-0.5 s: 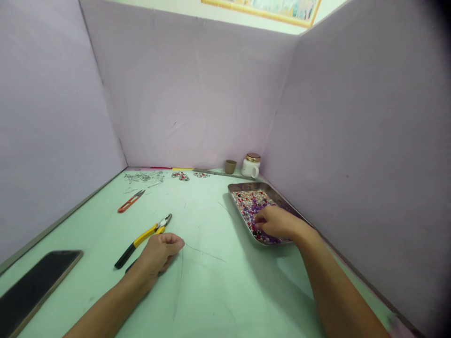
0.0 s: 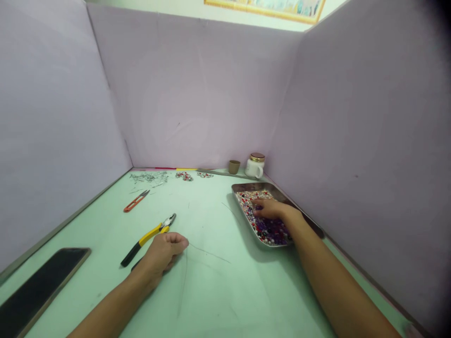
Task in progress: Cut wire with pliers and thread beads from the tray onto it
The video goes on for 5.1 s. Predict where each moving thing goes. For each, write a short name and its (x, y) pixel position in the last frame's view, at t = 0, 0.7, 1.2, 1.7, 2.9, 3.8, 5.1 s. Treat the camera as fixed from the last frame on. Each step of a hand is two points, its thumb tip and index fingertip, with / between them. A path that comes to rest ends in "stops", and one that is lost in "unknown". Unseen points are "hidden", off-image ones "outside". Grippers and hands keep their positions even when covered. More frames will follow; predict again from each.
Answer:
thin metal wire strands: (190, 245) (190, 246) (190, 245) (190, 246) (191, 243) (181, 239) (168, 231)
small white bead: hidden hidden hidden hidden hidden (255, 184) (189, 250)
left hand: (189, 242)/(184, 246) (188, 245)/(185, 247) (188, 244)/(185, 248) (189, 244)/(184, 247) (192, 240)/(185, 246) (182, 238)/(177, 241) (150, 229)/(153, 230)
right hand: (256, 214)/(251, 202) (270, 216)/(264, 214) (267, 211)/(260, 209) (259, 212)/(261, 210) unknown

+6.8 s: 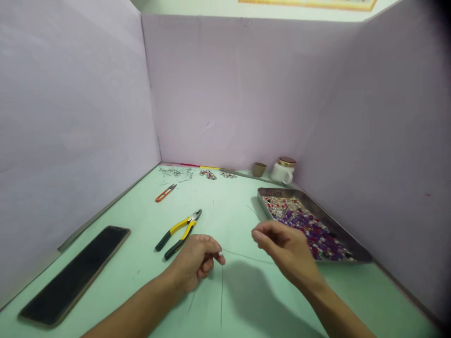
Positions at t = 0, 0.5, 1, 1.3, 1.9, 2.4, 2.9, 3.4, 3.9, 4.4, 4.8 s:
thin metal wire strands: (223, 255) (223, 248) (226, 249) (227, 249) (229, 251) (230, 245) (218, 239) (221, 250) (228, 254) (227, 268) (228, 249)
small white bead: (221, 254) (222, 244) (226, 249) (227, 249) (229, 251) (228, 245) (217, 237) (222, 244) (228, 250) hidden hidden
left hand: (220, 247)/(218, 252) (220, 240)/(220, 243) (226, 241)/(222, 249) (226, 242)/(223, 250) (228, 247)/(227, 252) (232, 245)/(230, 248) (218, 237)/(220, 241) (225, 240)/(223, 245) (229, 251)/(228, 254) (235, 257)/(222, 246) (214, 242)/(216, 247)
right hand: (254, 236)/(256, 241) (224, 248)/(224, 252) (226, 252)/(229, 257) (227, 251)/(229, 256) (228, 250)/(230, 260) (229, 245)/(225, 255) (243, 252)/(240, 253) (227, 253)/(225, 259) (237, 241)/(236, 243) (229, 267)/(230, 260) (230, 249)/(235, 250)

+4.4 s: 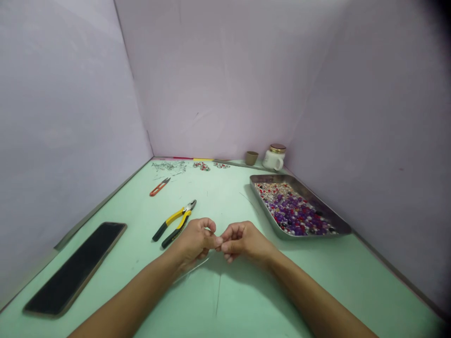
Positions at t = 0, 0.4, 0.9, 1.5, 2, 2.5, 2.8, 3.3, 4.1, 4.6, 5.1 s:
thin metal wire strands: (219, 250) (220, 233) (233, 212) (222, 221) (215, 231) (211, 241) (208, 238) (216, 223) (223, 219) (214, 221) (208, 222)
left hand: (227, 239)/(214, 231) (206, 228)/(209, 232) (197, 207)/(197, 210) (217, 217)/(214, 224) (213, 220)/(209, 230) (208, 223)/(202, 232) (204, 211)/(200, 220) (220, 223)/(216, 231) (216, 222)/(209, 230) (214, 225)/(217, 226) (208, 221)/(208, 227)
right hand: (221, 248)/(222, 243) (221, 233)/(226, 233) (242, 210)/(245, 211) (221, 229)/(224, 231) (213, 236)/(214, 244) (214, 251)/(219, 265) (215, 254)/(220, 268) (220, 239)/(222, 254) (222, 224)/(220, 231) (215, 230)/(215, 240) (212, 232)/(209, 235)

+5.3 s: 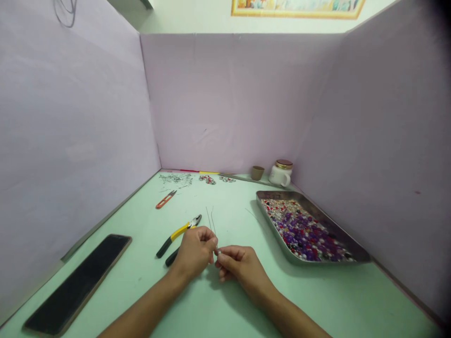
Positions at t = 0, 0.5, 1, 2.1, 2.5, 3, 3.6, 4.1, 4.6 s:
thin metal wire strands: (215, 243) (215, 253) (216, 267) (224, 247) (221, 245) (220, 248) (221, 248) (222, 246) (225, 241)
left hand: (216, 240)/(216, 246) (214, 240)/(216, 237) (214, 257)/(215, 261) (216, 231)/(221, 229) (223, 250)/(226, 252) (220, 247)/(220, 255) (220, 248)/(220, 257) (220, 250)/(221, 259) (227, 245)/(226, 252)
right hand: (216, 254)/(214, 260) (217, 264)/(222, 276) (218, 274)/(218, 282) (223, 256)/(225, 269) (223, 254)/(224, 268) (224, 252)/(221, 262) (225, 254)/(222, 266) (224, 252)/(226, 267) (228, 245)/(226, 257)

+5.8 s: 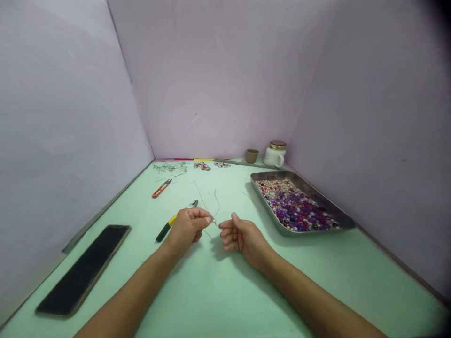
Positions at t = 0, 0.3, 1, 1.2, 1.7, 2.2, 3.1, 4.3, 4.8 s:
thin metal wire strands: (213, 220) (214, 223) (219, 226) (222, 225) (218, 241) (220, 237) (221, 231) stops
small white bead: (215, 223) (215, 226) hidden hidden hidden hidden hidden (218, 230) (221, 235)
left hand: (214, 218)/(210, 222) (215, 222)/(212, 225) (220, 227)/(220, 231) (219, 226)/(218, 230) (222, 243)/(215, 242) (217, 233)/(221, 237) (221, 234)/(224, 238) (217, 230)/(216, 235) (220, 232)/(215, 236)
right hand: (230, 213)/(220, 226) (222, 223)/(218, 230) (221, 227)/(221, 238) (224, 225)/(224, 236) (223, 250)/(223, 263) (224, 249)/(225, 260) (220, 239)/(224, 250) (219, 228)/(221, 236) (220, 227)/(223, 229)

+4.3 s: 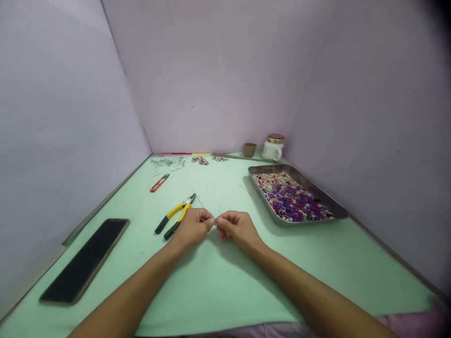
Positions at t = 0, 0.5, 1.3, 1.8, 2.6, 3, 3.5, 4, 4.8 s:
thin metal wire strands: (215, 220) (217, 222) (212, 209) (215, 213) (210, 218) (207, 221) (205, 236) (207, 228) (209, 227)
small white bead: (216, 223) (218, 227) (215, 213) (218, 217) hidden hidden (206, 225) (209, 219) (209, 218)
left hand: (215, 223)/(213, 228) (217, 225)/(212, 228) (212, 211)/(207, 219) (218, 216)/(213, 223) (217, 260)/(222, 266) (200, 214)/(203, 220) (206, 229)/(208, 236) (208, 223)/(209, 227) (209, 220)/(208, 227)
right hand: (216, 221)/(218, 228) (217, 220)/(220, 222) (225, 210)/(227, 203) (220, 219)/(218, 219) (245, 189)/(244, 191) (213, 221)/(203, 214) (215, 225)/(202, 207) (211, 221)/(212, 224) (213, 220)/(213, 223)

